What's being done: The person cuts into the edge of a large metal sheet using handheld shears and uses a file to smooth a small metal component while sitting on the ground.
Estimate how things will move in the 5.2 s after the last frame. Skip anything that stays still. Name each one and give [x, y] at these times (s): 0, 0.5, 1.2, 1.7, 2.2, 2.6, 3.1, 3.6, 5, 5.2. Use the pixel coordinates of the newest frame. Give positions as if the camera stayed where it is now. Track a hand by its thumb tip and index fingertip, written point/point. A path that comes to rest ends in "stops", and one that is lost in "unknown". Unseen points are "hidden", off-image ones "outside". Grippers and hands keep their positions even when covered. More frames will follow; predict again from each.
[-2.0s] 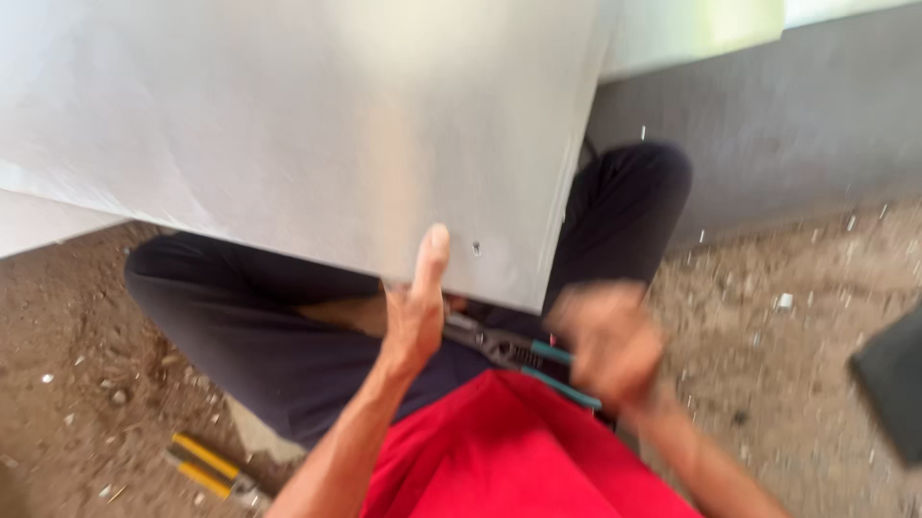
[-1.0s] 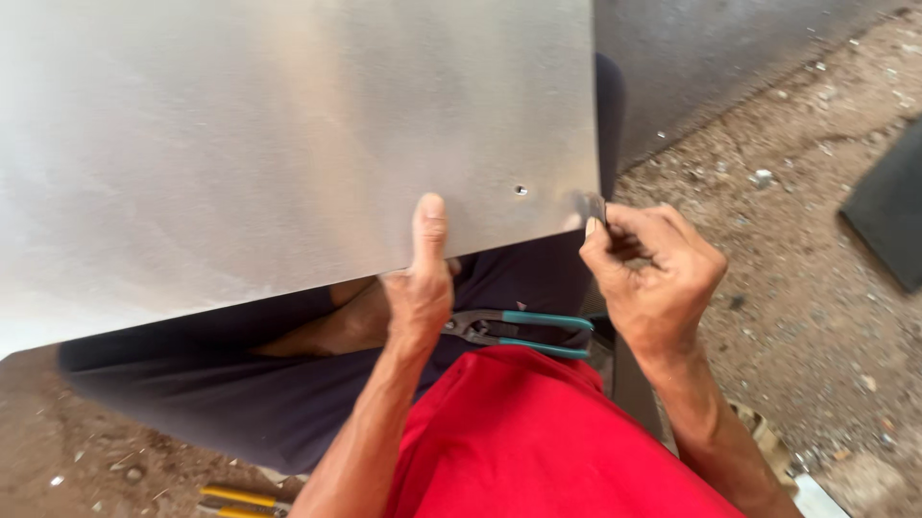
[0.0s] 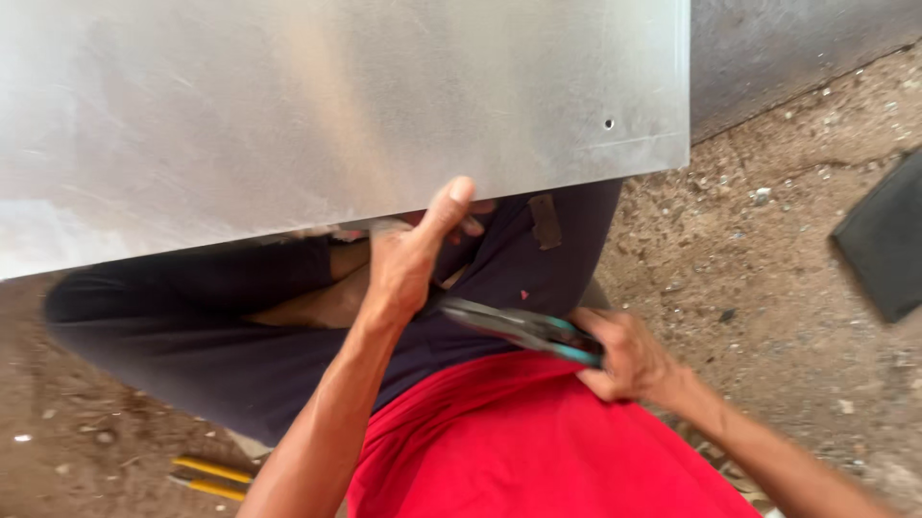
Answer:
teal-handled metal shears: [530, 331] [595, 288] [595, 284] [515, 277] [480, 266] [458, 274] [445, 266] [430, 264] [371, 216] [388, 204]
large metal sheet with two corner notches: [353, 112] [409, 120] [401, 135] [260, 191] [255, 197] [239, 203] [186, 196] [165, 190] [79, 240] [77, 243]
small rectangular metal offcut: hidden hidden hidden hidden hidden hidden [273, 313] [271, 333] hidden hidden
left hand: [472, 185]/[482, 195] [569, 188]/[567, 180] [562, 185]/[557, 182] [284, 318]/[288, 300] [300, 318]/[319, 309] [298, 322]/[321, 318] [286, 334]/[309, 327] [274, 361]/[289, 343] [162, 381]/[146, 346] [159, 385]/[142, 350]
right hand: [579, 356]/[572, 330] [604, 371]/[567, 315] [585, 355]/[567, 339] [556, 359]/[516, 318] [518, 337]/[490, 307] [496, 336]/[476, 319] [479, 333]/[476, 316] [466, 319]/[465, 317] [408, 268]/[394, 250] [420, 248]/[419, 234]

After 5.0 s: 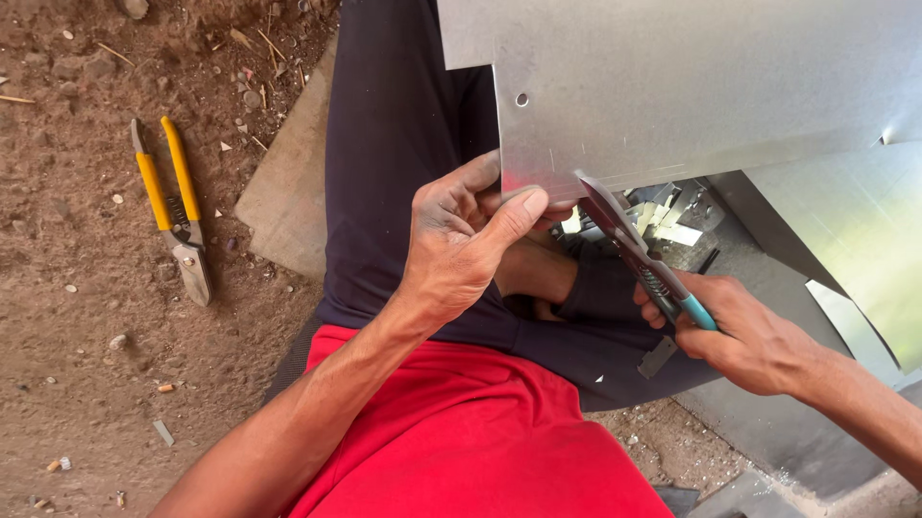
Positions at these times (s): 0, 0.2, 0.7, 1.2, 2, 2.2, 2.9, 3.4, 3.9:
teal-handled metal shears: [644, 259] [646, 261] [667, 293] [757, 427] [780, 416] [761, 403] [647, 355] [630, 320] [600, 383]
large metal sheet with two corner notches: [670, 83] [674, 86] [635, 116] [785, 257] [782, 235] [752, 201] [668, 163] [699, 170] [703, 119]
left hand: [540, 198]/[551, 161] [542, 201]/[553, 162] [572, 181]/[565, 171] [756, 367]/[747, 358] [721, 368]/[718, 359] [691, 346]/[690, 336] [606, 255]/[596, 216] [593, 249]/[585, 185] [517, 1]/[527, 27]
right hand: [682, 337]/[644, 299] [670, 325]/[657, 309] [667, 368]/[648, 349] [632, 465]/[632, 398] [640, 428]/[632, 412] [617, 415]/[609, 402] [615, 412]/[593, 363] [605, 381]/[582, 343] [563, 417]/[561, 400]

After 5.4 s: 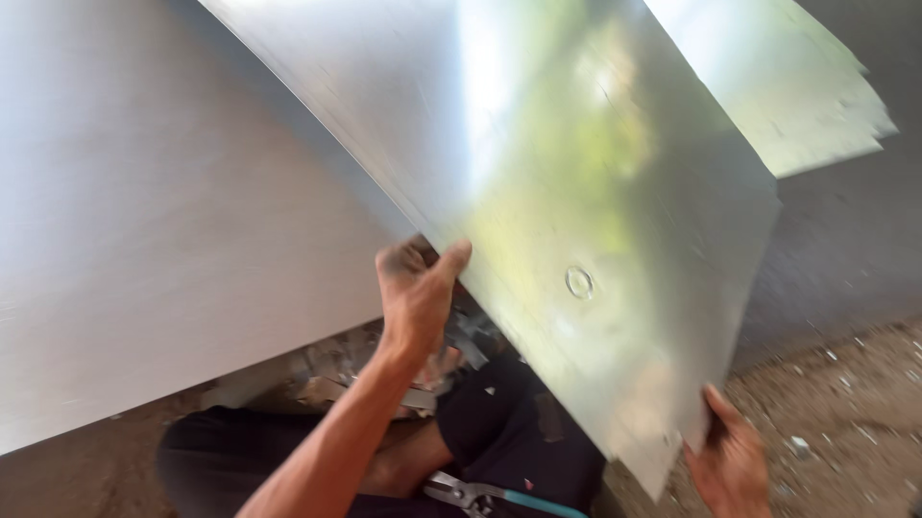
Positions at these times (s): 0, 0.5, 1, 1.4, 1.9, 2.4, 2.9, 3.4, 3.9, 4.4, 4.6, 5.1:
large metal sheet with two corner notches: [562, 187] [677, 50] outside [666, 155] [666, 155] [666, 155] [666, 155] [666, 155] hidden hidden hidden hidden
large metal sheet with embossed ring: [166, 216] [166, 216] [166, 216] [166, 216] [333, 132] [327, 277] [305, 301] [283, 304] [319, 361] stops
small dark notched metal gauge: [550, 417] [550, 417] [550, 417] [550, 417] [550, 417] [575, 410] [562, 315] [503, 292] [500, 437] stops
left hand: [463, 244]/[466, 249] [560, 94]/[535, 103] [551, 97]/[537, 102] [564, 120]/[540, 118] [551, 209]/[575, 190] [442, 421]/[455, 364] [426, 387]/[471, 326] [417, 396]/[463, 327] [467, 413]/[475, 373] outside/[476, 472] outside/[471, 478] outside/[464, 491]
right hand: [718, 386]/[693, 373] [705, 205]/[701, 212] [706, 132]/[704, 140] [668, 137]/[665, 148] [712, 136]/[704, 142] [552, 405]/[566, 395] [557, 321]/[560, 306] [537, 300]/[516, 306] [541, 491]/[525, 476] outside outside outside

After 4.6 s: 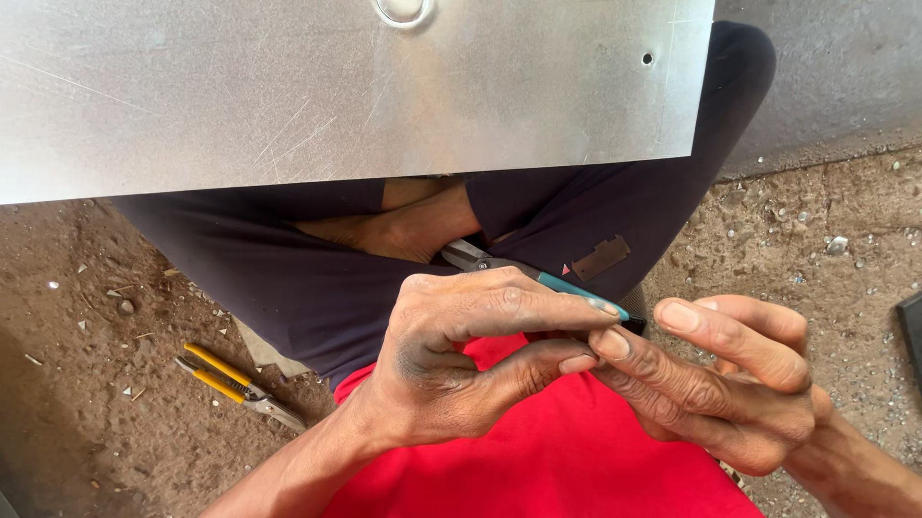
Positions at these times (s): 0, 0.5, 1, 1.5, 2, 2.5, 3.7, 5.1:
left hand: [588, 364]/[602, 315] [585, 362]/[588, 331] [574, 365]/[596, 328] [578, 396]/[601, 382] [567, 399]/[573, 392] [560, 389]/[571, 388] [555, 240]/[548, 214] [794, 223]/[786, 155]
right hand: [609, 365]/[602, 361] [618, 373]/[604, 355] [620, 376]/[604, 360] [662, 478]/[621, 407] [636, 470]/[606, 414] [632, 479]/[603, 410] [671, 210]/[679, 194] [793, 215]/[784, 210]

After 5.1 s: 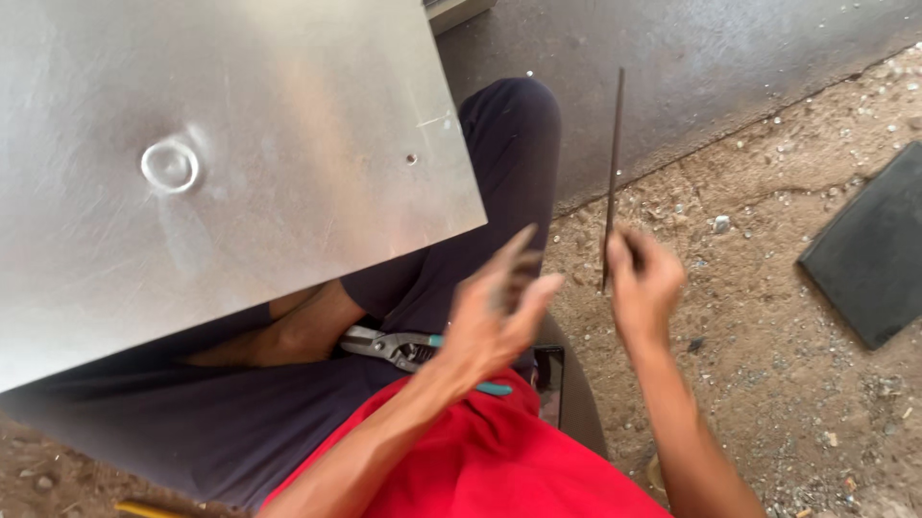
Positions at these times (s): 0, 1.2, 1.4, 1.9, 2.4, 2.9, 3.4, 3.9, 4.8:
teal-handled metal shears: [418, 353] [418, 353] [418, 353] [418, 353] [418, 353] [418, 353] [418, 353] [418, 353] [425, 313]
large metal sheet with embossed ring: [223, 158] [223, 158] [223, 158] [223, 158] [223, 158] [223, 158] [223, 158] [223, 158] [211, 292]
thin round metal file: [614, 180] [565, 232] [564, 235] [558, 221] [602, 229] [593, 227] [554, 208] hidden hidden
left hand: [561, 275]/[536, 217] [526, 335]/[541, 258] [526, 334]/[538, 257] [522, 335]/[538, 264] [538, 349]/[542, 270] [537, 350]/[538, 269] [553, 314]/[520, 224] [390, 284]/[396, 275] [208, 425]/[189, 410]
right hand: [607, 240]/[603, 235] [564, 295]/[613, 252] [566, 299]/[609, 249] [638, 334]/[605, 257] [604, 326]/[612, 255] [588, 328]/[621, 262] [569, 250]/[569, 223] [531, 262]/[525, 242] [488, 369]/[454, 340]

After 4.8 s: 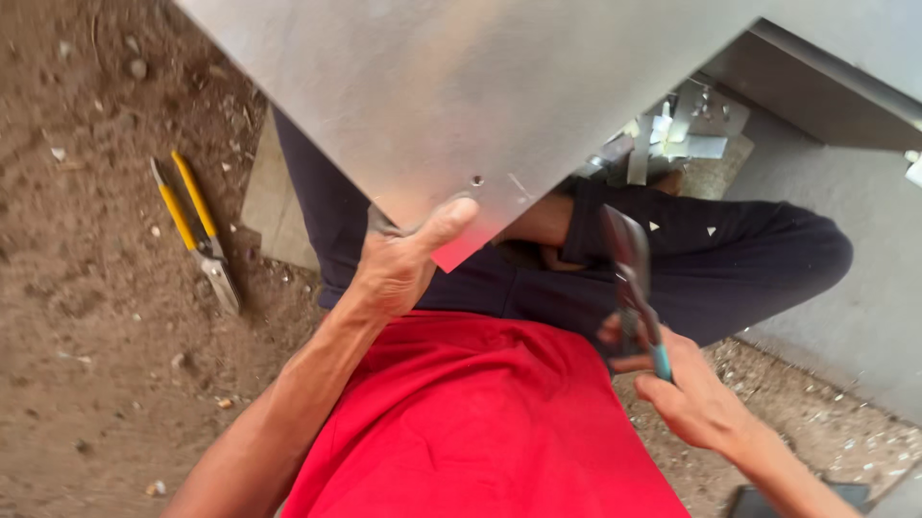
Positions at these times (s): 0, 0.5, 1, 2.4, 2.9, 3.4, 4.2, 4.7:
teal-handled metal shears: [634, 295] [543, 280] [626, 268] [807, 243] [839, 235] [830, 265] [760, 332] [875, 334]
large metal sheet with embossed ring: [468, 94] [348, 129] [534, 84] [846, 17] outside outside outside outside
left hand: [466, 213]/[458, 184] [467, 250]/[486, 240] [463, 198]/[475, 187] [698, 227]/[697, 217] [705, 230]/[703, 226] [712, 242]/[712, 242] [867, 140]/[865, 143] [785, 208]/[779, 207]
right hand: [647, 383]/[618, 331] [623, 366]/[574, 294] [668, 342]/[648, 326] [626, 338]/[615, 316] [634, 318]/[623, 306] [645, 316]/[648, 293] [633, 370]/[627, 358] [659, 363]/[657, 311]

